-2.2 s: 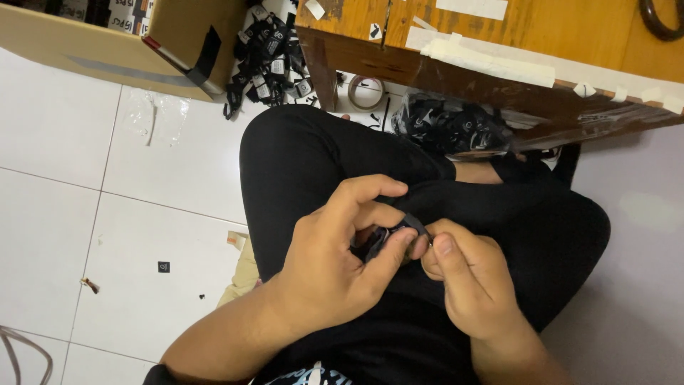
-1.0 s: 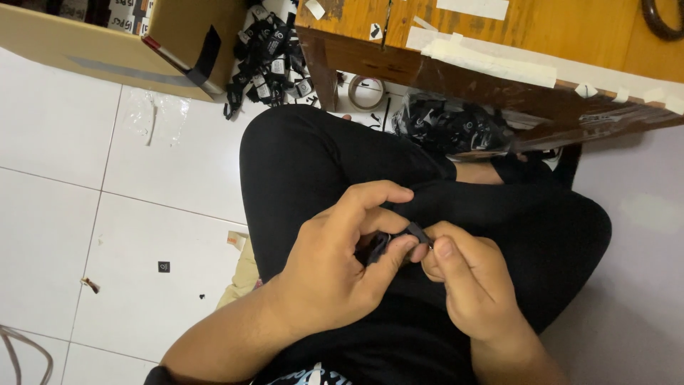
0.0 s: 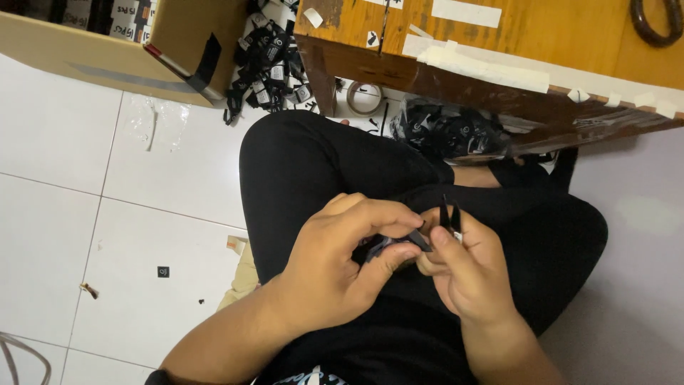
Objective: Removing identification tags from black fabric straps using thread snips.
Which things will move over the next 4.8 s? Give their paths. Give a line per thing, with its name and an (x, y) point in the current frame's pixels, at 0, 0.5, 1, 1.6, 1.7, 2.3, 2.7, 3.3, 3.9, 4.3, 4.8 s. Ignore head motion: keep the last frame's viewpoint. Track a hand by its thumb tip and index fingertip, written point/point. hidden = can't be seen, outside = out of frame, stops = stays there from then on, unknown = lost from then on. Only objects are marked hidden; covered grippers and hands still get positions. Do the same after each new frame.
black fabric straps with tags: (400, 242) (403, 233) (406, 236) (403, 235) (402, 235) (402, 235) (403, 235) (404, 236) (413, 240) (417, 232) (410, 235)
thread snips: (451, 225) (438, 247) (433, 247) (429, 248) (429, 248) (430, 248) (430, 248) (428, 248) (467, 224) (482, 241) (475, 238)
left hand: (414, 253)/(414, 221) (405, 242)/(411, 210) (411, 240)/(414, 211) (408, 240)/(408, 209) (408, 239)/(408, 208) (407, 241)/(408, 206) (409, 239)/(408, 207) (410, 242)/(407, 207) (421, 253)/(425, 232) (423, 253)/(417, 221) (417, 250)/(413, 238)
right hand: (439, 230)/(417, 227) (452, 242)/(413, 257) (448, 241)/(414, 264) (443, 237)/(422, 270) (442, 238)/(422, 272) (444, 237)/(417, 269) (442, 238)/(415, 267) (439, 239)/(416, 266) (438, 237)/(427, 226) (439, 252)/(439, 241) (429, 261)/(436, 235)

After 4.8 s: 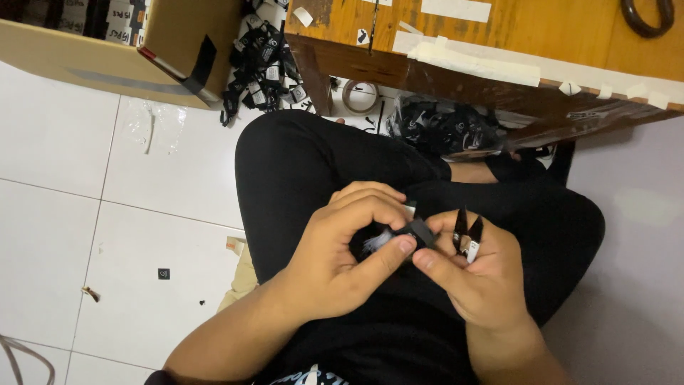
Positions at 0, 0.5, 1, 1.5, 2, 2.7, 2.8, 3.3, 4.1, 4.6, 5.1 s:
black fabric straps with tags: (402, 233) (402, 222) (402, 222) (372, 221) (369, 233) (372, 235) (371, 235) (370, 233) (370, 234) (373, 241) (373, 241)
thread snips: (467, 235) (467, 227) (457, 218) (435, 227) (422, 247) (420, 243) stops
left hand: (407, 247)/(403, 236) (406, 233)/(406, 225) (400, 224)/(407, 203) (378, 224)/(381, 222) (394, 236)/(397, 234) (396, 234)/(396, 231) (397, 235)/(397, 232) (398, 235)/(398, 232) (396, 235)/(399, 233) (397, 240)/(397, 234) (398, 242)/(398, 235)
right hand: (422, 259)/(428, 233) (424, 241)/(428, 230) (425, 227)/(425, 222) (435, 241)/(408, 238) (436, 246)/(395, 258) (431, 246)/(405, 267) (432, 245)/(403, 265) (428, 245)/(404, 267) (429, 242)/(404, 264) (430, 246)/(409, 268) (428, 244)/(414, 275)

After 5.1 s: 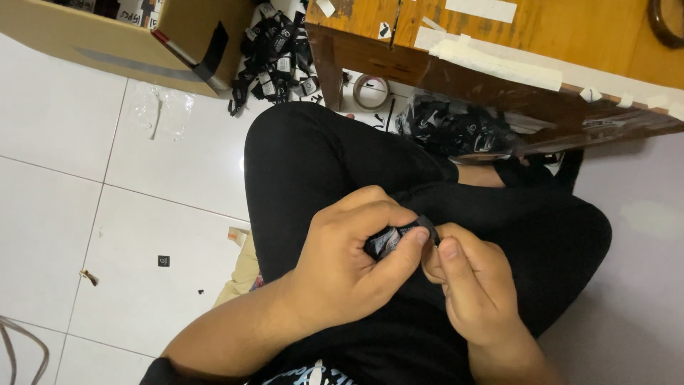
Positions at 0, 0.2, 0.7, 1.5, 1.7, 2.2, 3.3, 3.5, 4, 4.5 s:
left hand: (420, 239)/(420, 232) (418, 235)/(418, 230) (414, 225)/(415, 227) (413, 228)/(416, 225) stops

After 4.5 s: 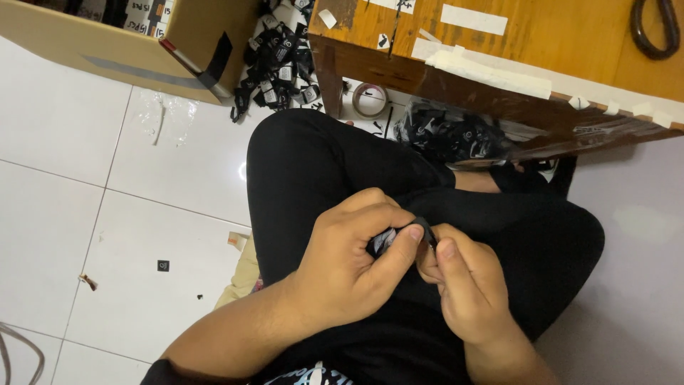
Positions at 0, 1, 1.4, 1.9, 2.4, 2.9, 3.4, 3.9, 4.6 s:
black fabric straps with tags: (394, 235) (395, 237) (394, 237) (395, 239) (421, 226) (427, 236) (413, 240) (399, 244) (391, 227)
thread snips: (434, 241) (431, 240) (431, 240) (454, 232) (485, 238) (490, 245) (484, 244) (476, 235) (461, 237)
left hand: (414, 233)/(419, 236) (415, 235)/(420, 238) (416, 236)/(421, 240) (418, 242)/(428, 237) (428, 266)/(439, 261) (432, 256)/(405, 258) (425, 250)/(420, 246) (417, 249)/(416, 244) (405, 232)/(410, 219)
right hand: (442, 242)/(420, 269) (441, 241)/(416, 266) (440, 241)/(416, 263) (474, 224)/(432, 233) (483, 258)/(447, 229) (447, 250)/(446, 239) (443, 248)/(439, 240) (433, 245)/(433, 231) (467, 235)/(428, 231)

